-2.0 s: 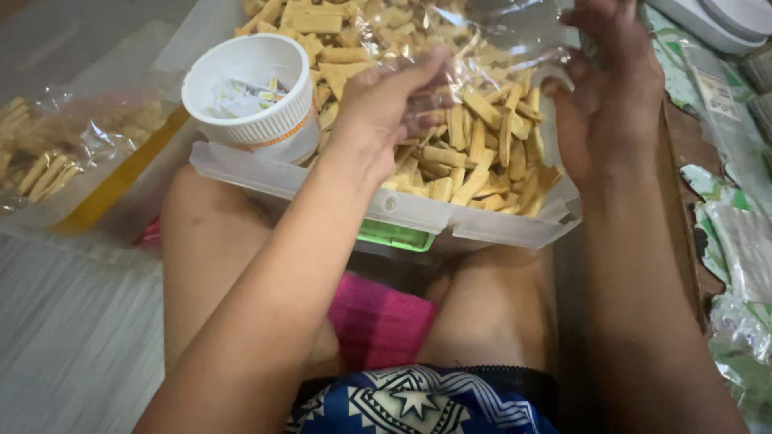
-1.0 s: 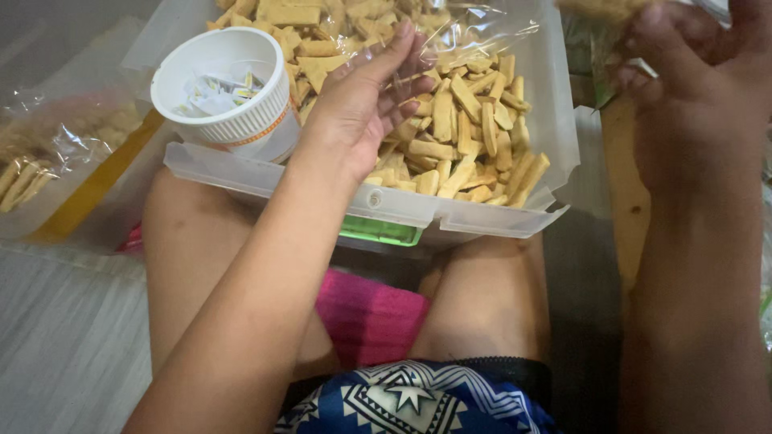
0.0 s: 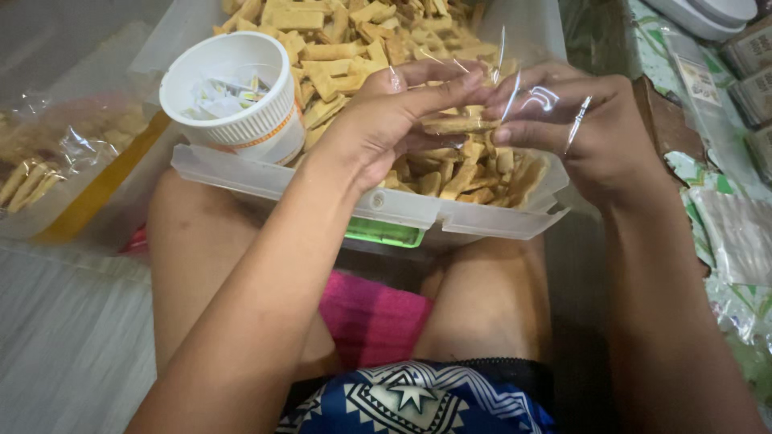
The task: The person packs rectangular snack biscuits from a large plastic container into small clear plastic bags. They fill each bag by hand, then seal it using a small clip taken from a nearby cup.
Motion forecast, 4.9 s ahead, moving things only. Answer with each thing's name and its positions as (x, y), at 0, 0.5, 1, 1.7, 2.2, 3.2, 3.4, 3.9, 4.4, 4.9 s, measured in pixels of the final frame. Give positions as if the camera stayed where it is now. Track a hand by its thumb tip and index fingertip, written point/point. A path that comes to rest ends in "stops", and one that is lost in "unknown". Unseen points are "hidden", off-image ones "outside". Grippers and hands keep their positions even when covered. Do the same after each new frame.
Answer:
clear plastic bag: (495, 96) (508, 76) (433, 37) (446, 47) (495, 67) (419, 32) (422, 34) (467, 45) (477, 51) (434, 76)
rectangular biscuit: (458, 124) (484, 119) (439, 64) (449, 79) (477, 112) (431, 67) (434, 70) (454, 84) (456, 97) (418, 126)
rectangular biscuit: hidden hidden hidden (604, 19) (485, 89) (433, 55) (436, 59) (458, 72) (459, 85) (418, 114)
left hand: (468, 79)/(477, 75) (475, 103)/(485, 93) (428, 45)/(437, 32) (441, 55)/(450, 43) (474, 87)/(488, 76) (417, 43)/(424, 32) (419, 43)/(428, 30) (446, 55)/(459, 41) (452, 61)/(461, 47) (408, 105)/(416, 90)
right hand: (507, 145)/(506, 117) (522, 133)/(521, 111) (513, 61)/(517, 40) (633, 40)/(631, 24) (517, 103)/(519, 78) (458, 146)/(472, 128) (448, 148)/(459, 131) (411, 176)/(406, 166) (405, 164)/(409, 146) (642, 95)/(628, 103)

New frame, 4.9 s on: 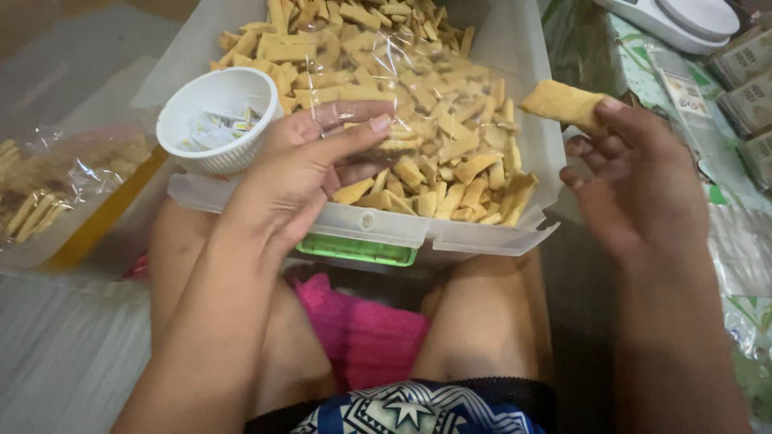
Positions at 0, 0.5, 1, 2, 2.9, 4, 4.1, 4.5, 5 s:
clear plastic bag: (404, 96) (426, 101) (462, 117) (447, 120) (415, 66) (427, 74) (427, 70) (445, 83) (441, 89)
rectangular biscuit: (392, 145) (401, 151) (433, 164) (415, 162) (377, 110) (384, 117) (388, 118) (393, 124) (394, 132)
rectangular biscuit: (392, 133) (403, 138) (436, 153) (421, 150) (376, 96) (384, 102) (388, 104) (395, 111) (396, 118)
rectangular biscuit: (564, 105) (465, 89) (452, 117) (434, 135) (384, 76) (395, 83) (399, 84) (407, 92) (411, 99)
rectangular biscuit: hidden hidden hidden hidden hidden (571, 68) (555, 75) (502, 74) (476, 119)
left hand: (380, 125)/(389, 109) (396, 129)/(402, 102) (427, 136)/(435, 117) (421, 124)/(430, 117) (364, 74)/(372, 57) (367, 76)/(380, 61) (373, 78)/(388, 64) (379, 81)/(392, 69) (389, 88)/(401, 75)
right hand: (608, 104)/(597, 111) (491, 127)/(497, 94) (481, 146)/(488, 116) (455, 160)/(456, 129) (406, 109)/(423, 99) (587, 85)/(591, 61) (577, 92)/(581, 67) (528, 84)/(554, 42) (506, 126)/(514, 105)

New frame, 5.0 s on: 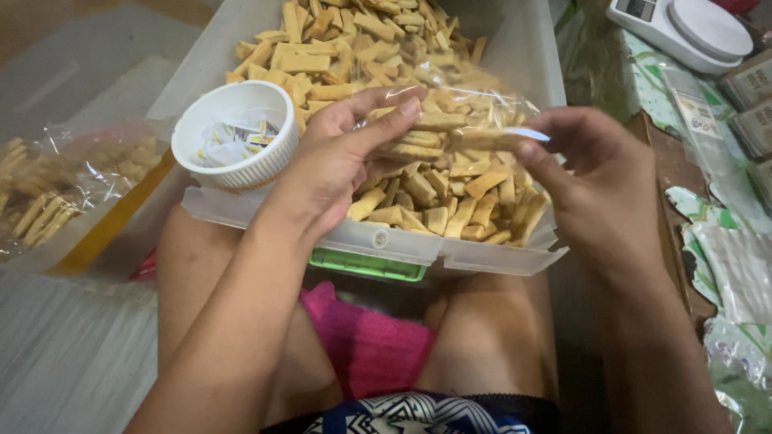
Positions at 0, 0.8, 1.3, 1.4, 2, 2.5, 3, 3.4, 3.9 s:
clear plastic bag: (458, 111) (451, 116) (469, 127) (473, 125) (465, 125) (442, 124) (439, 130) stops
rectangular biscuit: (410, 152) (419, 167) (428, 176) (438, 175) (434, 172) (413, 171) (405, 179) stops
rectangular biscuit: (413, 139) (422, 151) (431, 164) (441, 161) (432, 158) (411, 158) (402, 167) stops
rectangular biscuit: (428, 121) (438, 126) (449, 144) (452, 145) (446, 144) (420, 143) (412, 150) stops
rectangular biscuit: (492, 141) (443, 82) (464, 93) (469, 80) (455, 78) (419, 78) (410, 89) (417, 91) (421, 91)
left hand: (408, 110)/(419, 96) (420, 131)/(428, 113) (441, 150)/(447, 118) (445, 148)/(451, 120) (457, 78)/(463, 80) (413, 79)/(422, 90) (402, 86)/(412, 90) (405, 88)/(417, 94) (408, 89)/(424, 92)
right hand: (522, 149)/(531, 128) (473, 106)/(489, 81) (490, 124)/(513, 105) (501, 116)/(525, 94) (485, 107)/(509, 84) (524, 46)/(518, 36) (396, 68)/(385, 54) (519, 93)/(518, 82) (375, 74)/(372, 65)

